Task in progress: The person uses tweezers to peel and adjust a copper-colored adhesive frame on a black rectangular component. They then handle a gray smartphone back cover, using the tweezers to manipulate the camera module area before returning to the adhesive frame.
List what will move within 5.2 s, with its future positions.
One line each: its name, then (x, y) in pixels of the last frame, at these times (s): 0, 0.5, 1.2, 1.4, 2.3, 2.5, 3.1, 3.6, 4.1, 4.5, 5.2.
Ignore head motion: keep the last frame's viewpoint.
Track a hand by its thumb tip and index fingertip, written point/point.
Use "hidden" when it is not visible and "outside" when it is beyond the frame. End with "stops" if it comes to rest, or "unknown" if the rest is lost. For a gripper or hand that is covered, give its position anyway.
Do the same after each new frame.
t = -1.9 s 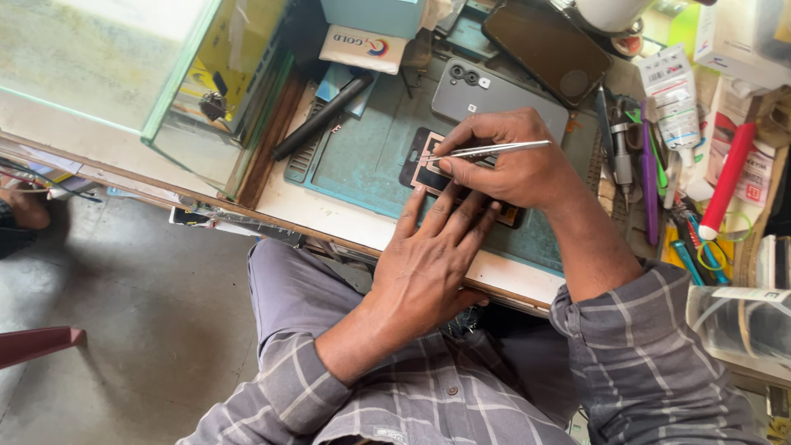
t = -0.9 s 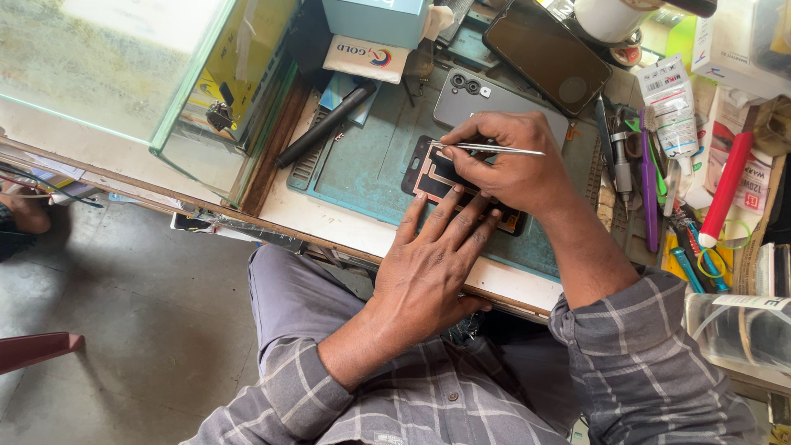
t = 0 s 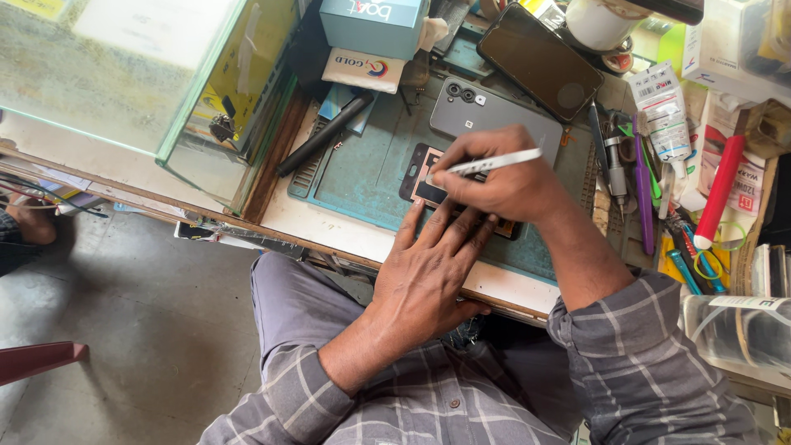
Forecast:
metal tweezers: (488, 163) (541, 137) (770, 131) (655, 146) (579, 154) (543, 168) (549, 161) (540, 147) (520, 139) (527, 149) (519, 179)
black display panel with copper adhesive frame: (447, 187) (462, 191) (503, 217) (503, 217) (503, 217) (503, 217) (503, 217) (508, 208) (506, 208) (510, 209) (502, 209)
left hand: (482, 315)/(490, 215) (493, 330)/(497, 207) (571, 272)/(576, 157) (501, 211)/(496, 151) (458, 222)/(450, 213) (458, 222)/(453, 214) (421, 204)/(415, 192) (420, 208)/(412, 198) stops
right hand: (440, 178)/(441, 169) (498, 121)/(500, 92) (731, 115)/(685, 105) (594, 135)/(574, 120) (551, 152)/(533, 137) (500, 157)/(508, 131) (516, 151)/(518, 131) (502, 158)/(507, 152) (489, 171)/(505, 167) (489, 171)/(492, 164) (477, 200)/(471, 183)

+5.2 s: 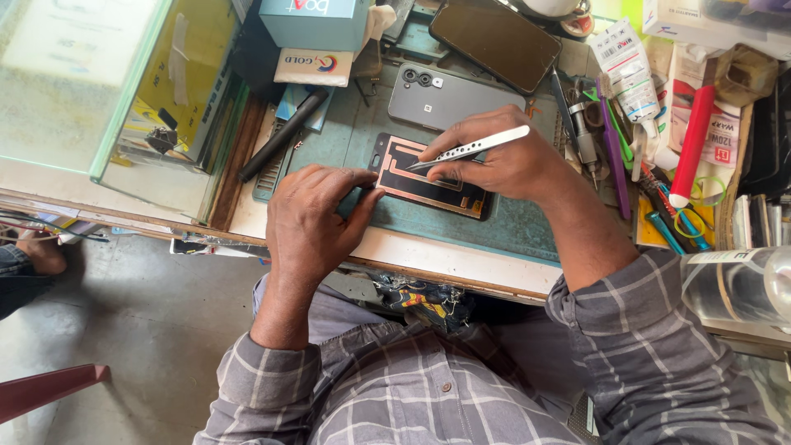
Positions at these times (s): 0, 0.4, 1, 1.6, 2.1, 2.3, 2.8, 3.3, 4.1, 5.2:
metal tweezers: (472, 147) (482, 121) (506, 113) (487, 145) (477, 155) stops
black display panel with copper adhesive frame: (430, 177) (431, 176) (434, 174) (398, 163) (389, 161) stops
left hand: (380, 192)/(370, 180) (380, 193)/(371, 178) (397, 210)/(387, 173) (383, 190)/(362, 159) (434, 288)/(421, 194) (440, 294)/(421, 195) (450, 287)/(426, 191) (446, 274)/(424, 195) (440, 261)/(422, 194) (438, 248)/(412, 193)
right hand: (432, 174)/(427, 158) (446, 163)/(460, 166) (462, 153)/(463, 154) (452, 171)/(443, 161) (446, 182)/(440, 172) stops

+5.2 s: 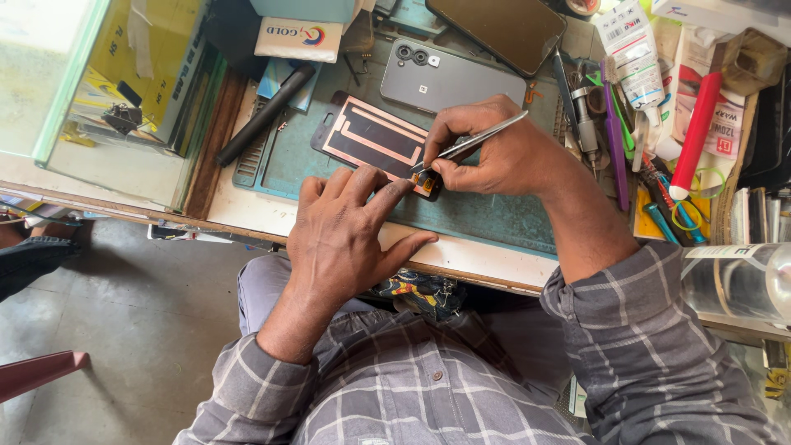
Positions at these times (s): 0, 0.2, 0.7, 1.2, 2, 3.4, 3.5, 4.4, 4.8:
metal tweezers: (471, 140) (472, 140) (471, 141) (472, 141) (472, 136) (517, 91) (513, 96) (485, 136) (475, 144)
right hand: (440, 167)/(433, 157) (440, 167)/(433, 157) (438, 170)/(434, 161) (441, 167)/(434, 157) (439, 165)/(433, 152) (463, 118)/(464, 115) (460, 119)/(460, 117) (449, 133)/(445, 115) (443, 141)/(440, 121)

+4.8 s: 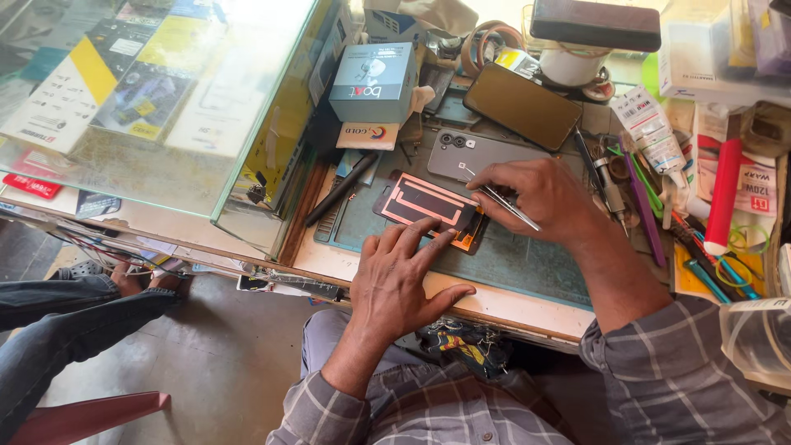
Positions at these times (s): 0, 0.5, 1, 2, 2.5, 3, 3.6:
metal tweezers: (504, 203) (507, 205) (493, 207) (498, 172) (495, 174) (495, 177) (490, 182)
right hand: (477, 201)/(474, 186) (477, 202)/(475, 186) (469, 197)/(465, 181) (465, 192)/(475, 184) (461, 194)/(467, 187) stops

